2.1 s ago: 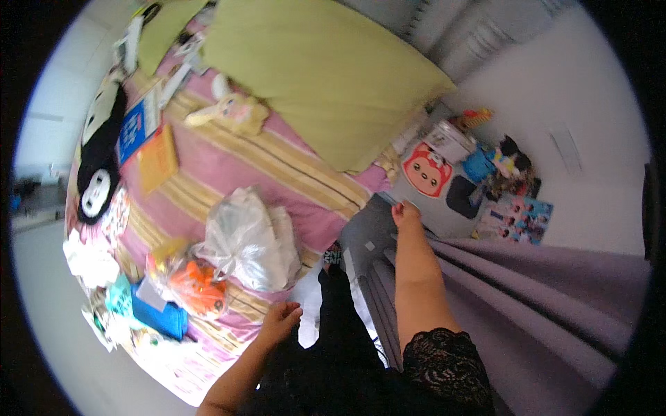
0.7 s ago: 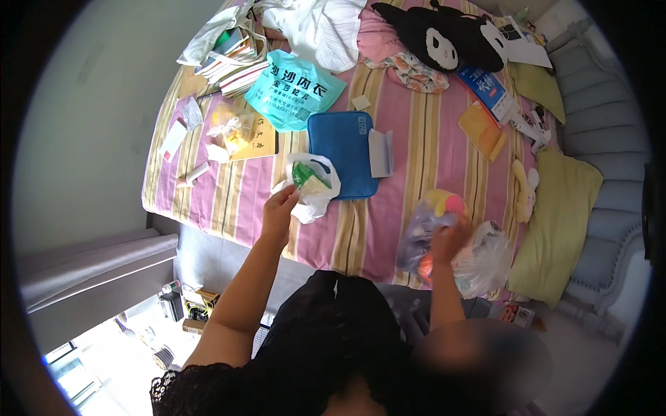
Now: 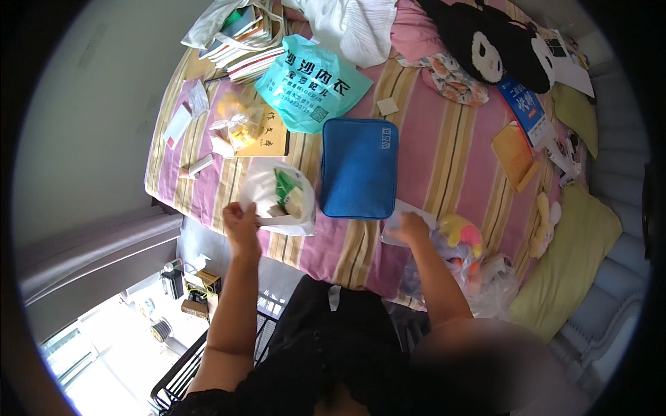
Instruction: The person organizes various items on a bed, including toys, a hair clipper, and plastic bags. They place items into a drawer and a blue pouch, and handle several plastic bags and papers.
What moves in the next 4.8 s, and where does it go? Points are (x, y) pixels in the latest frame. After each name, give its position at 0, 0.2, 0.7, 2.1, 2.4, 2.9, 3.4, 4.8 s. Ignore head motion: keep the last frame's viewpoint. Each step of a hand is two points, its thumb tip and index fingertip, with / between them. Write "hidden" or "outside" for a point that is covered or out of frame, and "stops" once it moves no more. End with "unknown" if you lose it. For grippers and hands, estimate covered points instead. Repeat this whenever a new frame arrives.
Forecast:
blue zippered pouch: (359, 168) (354, 168) (358, 215) (363, 233) (370, 244) (386, 265) (368, 295) (328, 260)
white plastic bag with boxes: (279, 197) (259, 188) (259, 189) (319, 180) stops
left hand: (253, 203)/(243, 203) (236, 195)/(226, 192) (230, 189)/(223, 181) (321, 253)/(328, 235) (329, 273)/(336, 254) (355, 281)/(364, 264) (365, 275)/(366, 259) (308, 258)/(323, 252)
right hand: (392, 224)/(401, 210) (362, 159)/(376, 135) (360, 241)/(364, 226) (314, 236)/(326, 220) (341, 252)/(349, 246) (368, 292)/(373, 291) (404, 286)/(411, 280) (352, 273)/(353, 270)

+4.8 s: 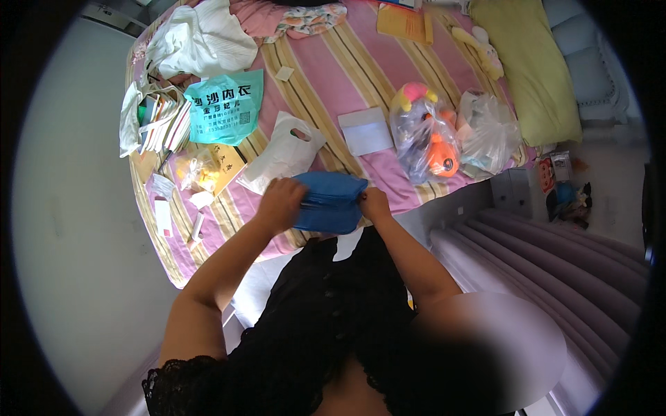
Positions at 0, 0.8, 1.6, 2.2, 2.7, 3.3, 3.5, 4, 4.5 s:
blue zippered pouch: (329, 202) (322, 202) (367, 182) (366, 160) (356, 168) (340, 166) (338, 174) (339, 187) (335, 201)
left hand: (302, 203)/(308, 187) (281, 195)/(280, 195) (340, 163)/(337, 163) (340, 152)/(336, 152) (327, 162)/(325, 161) (338, 197)/(327, 185) (341, 217)/(324, 194) (327, 212)/(313, 202) (330, 168)/(351, 158)
right hand: (360, 200)/(360, 198) (374, 169)/(375, 168) (407, 212)/(404, 204) (403, 190)/(400, 175) (390, 188)/(391, 173) (346, 196)/(358, 177) (337, 214)/(348, 196) (349, 151)/(348, 144) (350, 172)/(354, 169)

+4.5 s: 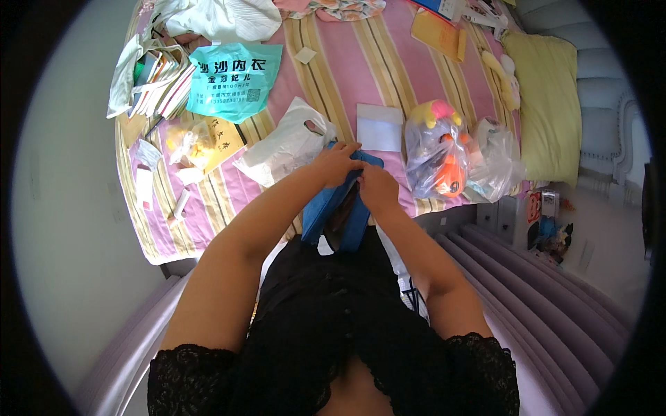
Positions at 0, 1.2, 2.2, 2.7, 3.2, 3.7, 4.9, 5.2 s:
blue zippered pouch: (341, 205) (368, 195) (382, 189) (370, 188) (351, 179) (334, 166) (303, 219) (299, 210)
teal printed shopping bag: (234, 81) (234, 81) (234, 81) (234, 81) (229, 81) (236, 120) (213, 114) (177, 145)
left hand: (342, 170)/(365, 164) (348, 180)/(349, 171) (366, 197)/(371, 188) (360, 190)/(362, 181) (268, 121)/(262, 107) (273, 135)/(267, 123) (206, 160)/(213, 156) (172, 192)/(173, 183)
right hand: (362, 179)/(366, 176) (391, 209)/(393, 206) (399, 219)/(430, 180) (380, 207)/(399, 192) (365, 202)/(392, 175) (343, 166)/(345, 142) (352, 190)/(367, 184) (368, 170)/(377, 166)

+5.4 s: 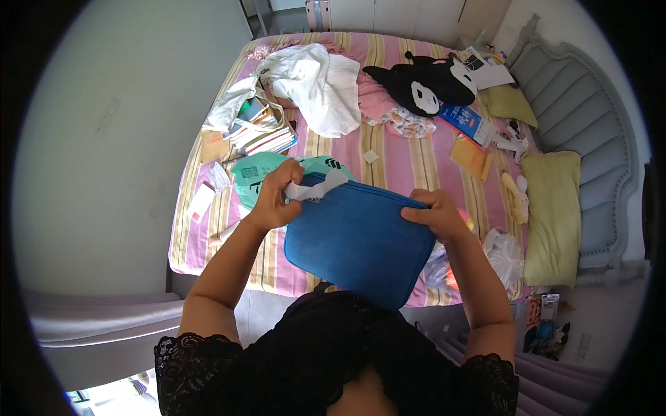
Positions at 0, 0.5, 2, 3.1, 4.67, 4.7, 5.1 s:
blue zippered pouch: (359, 241) (355, 234) (367, 208) (355, 262) (318, 256) (318, 256) (315, 264)
teal printed shopping bag: (271, 172) (269, 166) (301, 214) (297, 222) (289, 207) (289, 206) (276, 211)
left hand: (296, 200)/(292, 187) (295, 184)/(291, 194) (289, 200)/(287, 206) (287, 244)/(284, 259) (286, 227)/(288, 215) (290, 226)/(292, 216) (304, 227)/(307, 221)
right hand: (406, 213)/(408, 215) (403, 207)/(405, 211) (401, 202)/(405, 210) (359, 262)/(376, 250) (322, 243)/(332, 247) (320, 244)/(331, 248) (306, 255)/(318, 256)

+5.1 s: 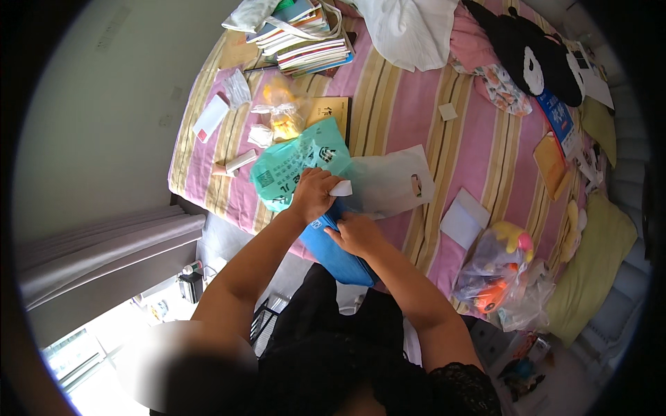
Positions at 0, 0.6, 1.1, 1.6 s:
blue zippered pouch: (337, 243) (308, 256) (316, 216) (325, 251)
teal printed shopping bag: (300, 163) (286, 172) (284, 163) (285, 174)
left hand: (336, 192)/(343, 185) (284, 190)/(300, 180) (272, 189)/(274, 183) (305, 237)/(309, 214)
right hand: (328, 229)/(344, 231) (314, 274)/(331, 266) (317, 217)/(333, 222) (309, 216)/(312, 210)

